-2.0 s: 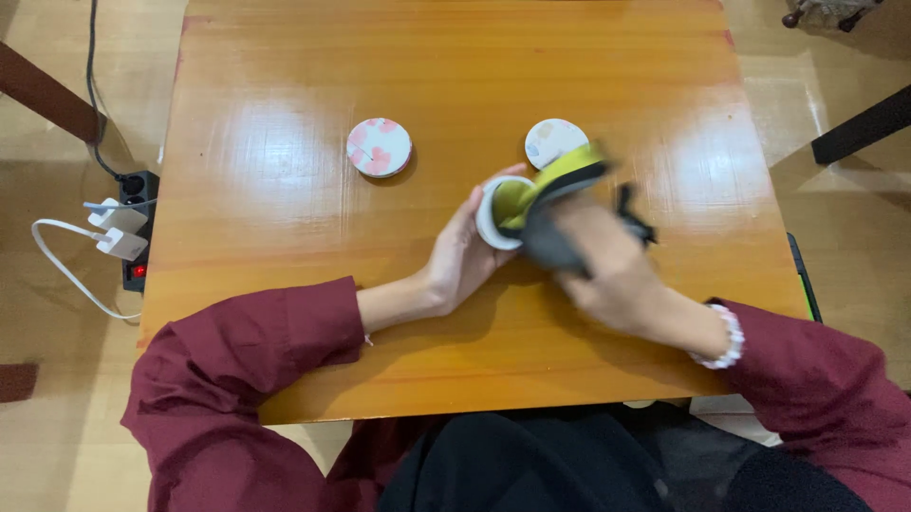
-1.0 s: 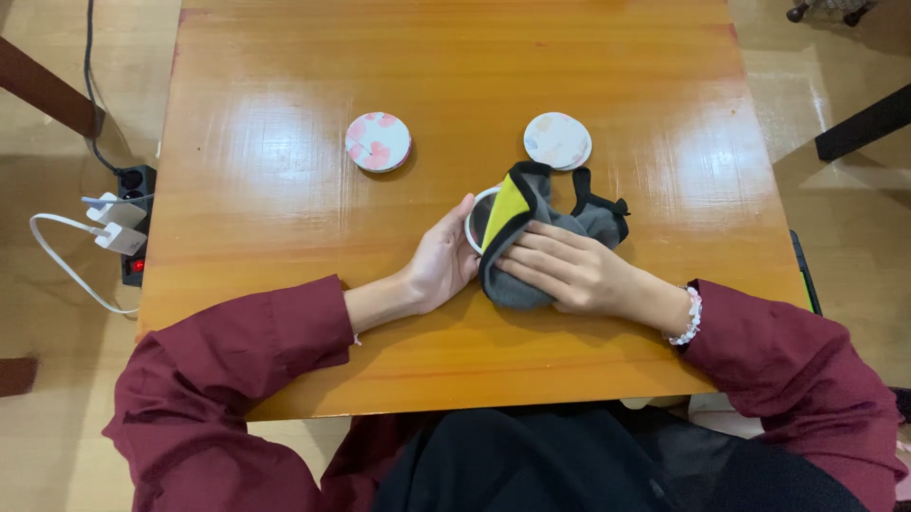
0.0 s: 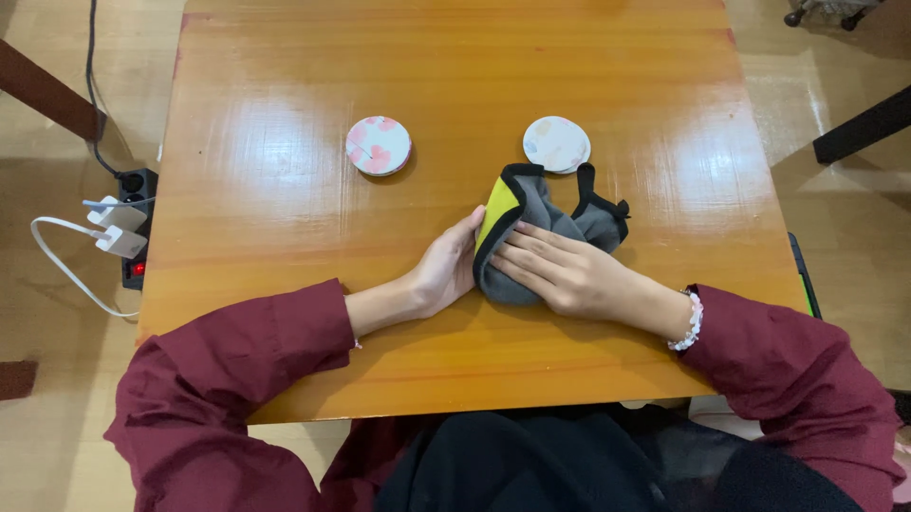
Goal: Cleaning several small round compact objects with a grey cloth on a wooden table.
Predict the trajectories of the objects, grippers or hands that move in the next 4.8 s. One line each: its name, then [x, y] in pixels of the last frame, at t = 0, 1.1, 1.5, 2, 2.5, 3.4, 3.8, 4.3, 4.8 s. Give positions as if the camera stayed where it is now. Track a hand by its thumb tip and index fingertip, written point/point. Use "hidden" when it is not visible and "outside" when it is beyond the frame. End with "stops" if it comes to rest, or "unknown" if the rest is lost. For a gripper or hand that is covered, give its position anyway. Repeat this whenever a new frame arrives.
right hand: [528, 276]/[496, 254] [537, 276]/[500, 252] [544, 247]/[520, 221] [534, 270]/[511, 244] [530, 275]/[500, 251] [545, 261]/[504, 237] [543, 269]/[513, 247] [545, 264]/[500, 241] [543, 261]/[518, 222]

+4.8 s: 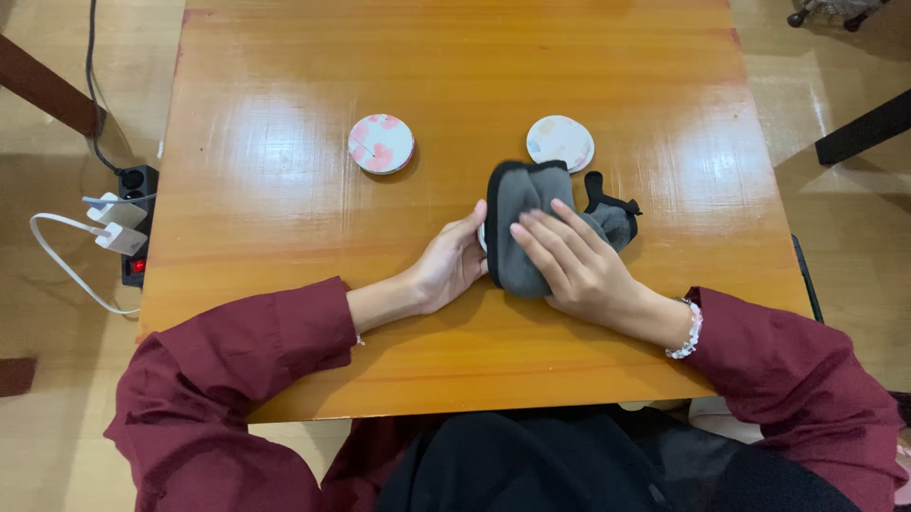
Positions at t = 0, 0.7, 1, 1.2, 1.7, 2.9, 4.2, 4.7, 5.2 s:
grey and yellow cloth: [547, 228] [545, 222] [546, 229] [546, 226] [542, 235] [532, 246] [536, 231] [535, 240] [533, 237]
left hand: [478, 201]/[517, 213] [483, 204]/[526, 220] [485, 210]/[529, 226] [483, 209]/[531, 229] [467, 198]/[511, 213] [468, 195]/[522, 211] stops
right hand: [543, 262]/[519, 222] [529, 268]/[524, 213] [539, 264]/[503, 236] [538, 259]/[516, 226] [537, 275]/[512, 249] [526, 289]/[500, 273] [543, 278]/[512, 227] [533, 287]/[503, 253] [537, 280]/[501, 245]

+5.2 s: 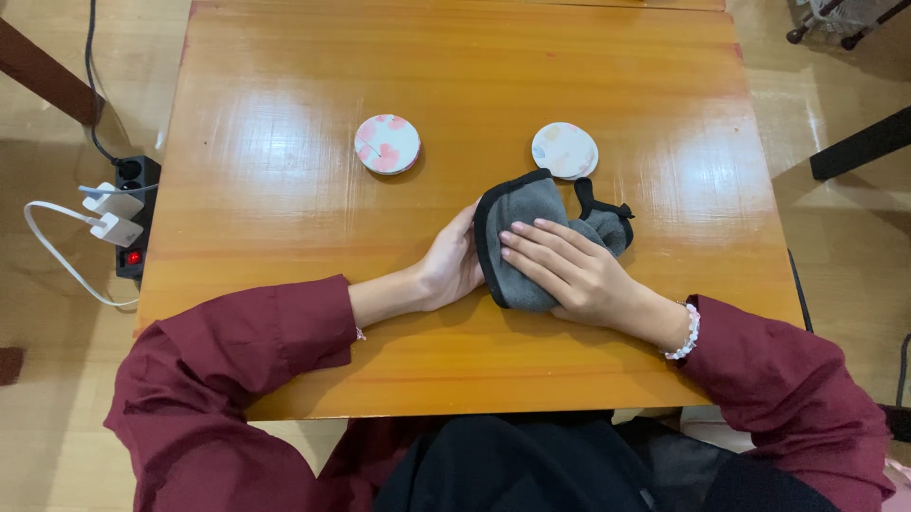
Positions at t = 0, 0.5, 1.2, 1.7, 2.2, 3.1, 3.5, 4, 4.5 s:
left hand: [477, 199]/[522, 209] [474, 200]/[519, 210] [481, 203]/[520, 211] [484, 207]/[521, 217] stops
right hand: [541, 282]/[506, 246] [539, 287]/[506, 247] [536, 282]/[514, 231] [541, 283]/[512, 237] [535, 279]/[510, 255] [542, 280]/[519, 231] [546, 284]/[517, 231] [543, 282]/[514, 233] [539, 280]/[522, 223]

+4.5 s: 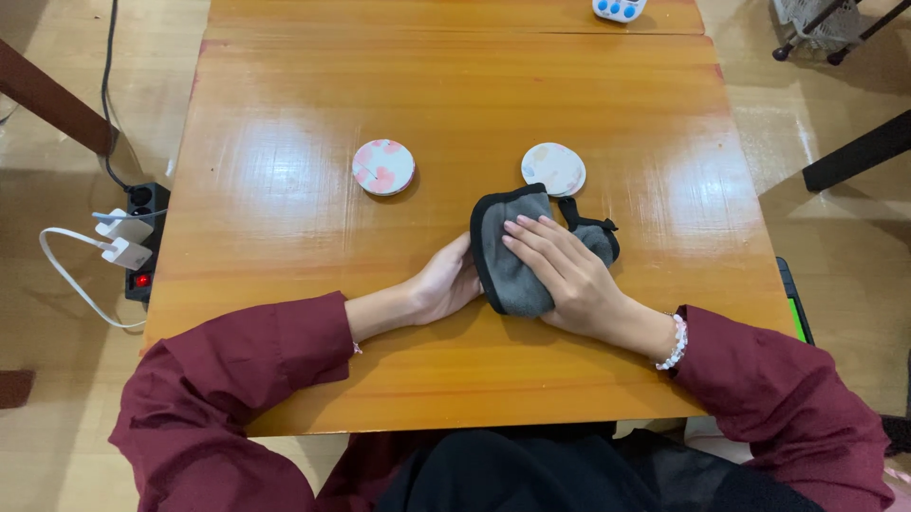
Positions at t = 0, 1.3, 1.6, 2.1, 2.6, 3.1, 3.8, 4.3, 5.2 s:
grey and yellow cloth: [531, 249] [528, 265] [528, 264] [526, 268] [522, 261] [554, 268] [532, 280] [531, 262] [536, 255]
left hand: [476, 228]/[512, 233] [483, 241]/[515, 244] [483, 236]/[514, 243] [480, 235]/[515, 245] [472, 238]/[504, 244] [503, 266]/[537, 250] [483, 245]/[516, 241] [479, 239]/[514, 241] [478, 231]/[522, 241]
right hand: [529, 292]/[509, 237] [528, 294]/[503, 265] [526, 295]/[509, 265] [520, 293]/[496, 273] [527, 286]/[494, 259] [538, 290]/[536, 254] [528, 311]/[491, 288] [519, 319]/[493, 259] [516, 303]/[500, 241]

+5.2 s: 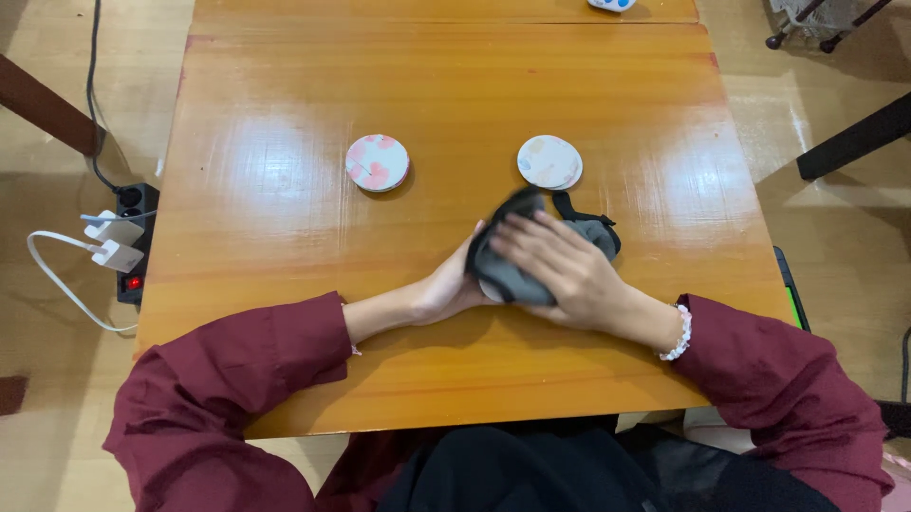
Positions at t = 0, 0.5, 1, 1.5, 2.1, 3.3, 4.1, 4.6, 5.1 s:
grey and yellow cloth: [534, 249] [526, 243] [525, 249] [522, 265] [526, 254] [522, 259] [528, 239] [529, 241] [533, 247]
round white compact mirror: [501, 272] [490, 266] [485, 263] hidden hidden [478, 248] [491, 266] hidden hidden
left hand: [475, 225]/[520, 235] [469, 228]/[508, 232] [468, 223]/[509, 232] [470, 221]/[511, 238] [467, 221]/[508, 229] [458, 218]/[500, 229] [467, 227]/[508, 226] [466, 224]/[507, 225] [470, 225]/[516, 229]
right hand: [514, 297]/[497, 235] [522, 300]/[498, 245] [532, 311]/[505, 261] [528, 300]/[496, 281] [522, 317]/[498, 259] [527, 321]/[494, 281] [513, 303]/[494, 239] [510, 313]/[489, 242] [529, 290]/[499, 252]

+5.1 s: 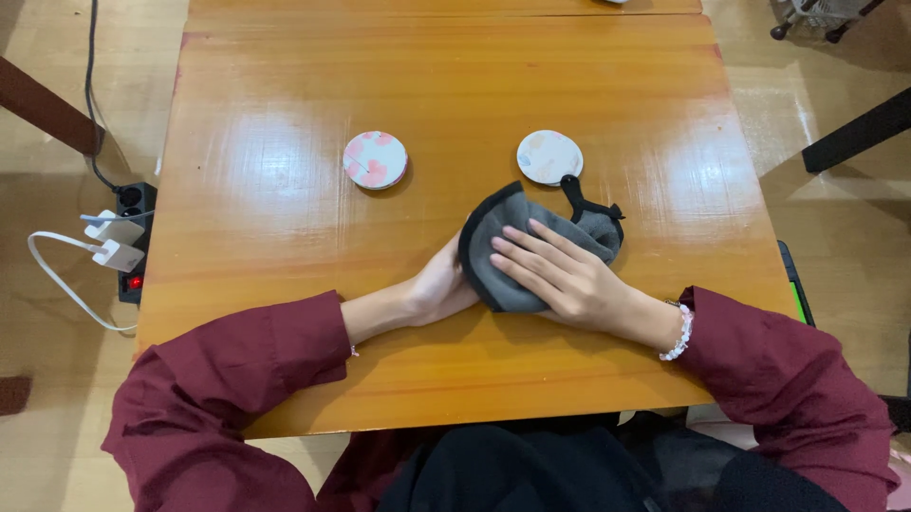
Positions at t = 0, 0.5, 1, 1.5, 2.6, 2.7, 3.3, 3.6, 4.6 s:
grey and yellow cloth: [531, 246] [551, 254] [536, 262] [526, 258] [535, 245] [538, 250] [525, 258] [528, 244] [546, 247]
round white compact mirror: hidden hidden [486, 261] hidden [498, 270] [497, 271] hidden hidden [379, 152]
left hand: [468, 224]/[515, 228] [502, 261]/[535, 254] [465, 221]/[518, 233] [466, 221]/[512, 239] [481, 226]/[523, 239] [478, 227]/[521, 241] [474, 223]/[515, 234] [469, 221]/[510, 227] [408, 180]/[401, 112]
right hand: [527, 289]/[497, 251] [536, 290]/[522, 263] [529, 299]/[509, 277] [523, 317]/[473, 280] [536, 288]/[516, 247] [530, 302]/[497, 260] [520, 319]/[493, 271] [512, 298]/[496, 247] [544, 285]/[517, 243]

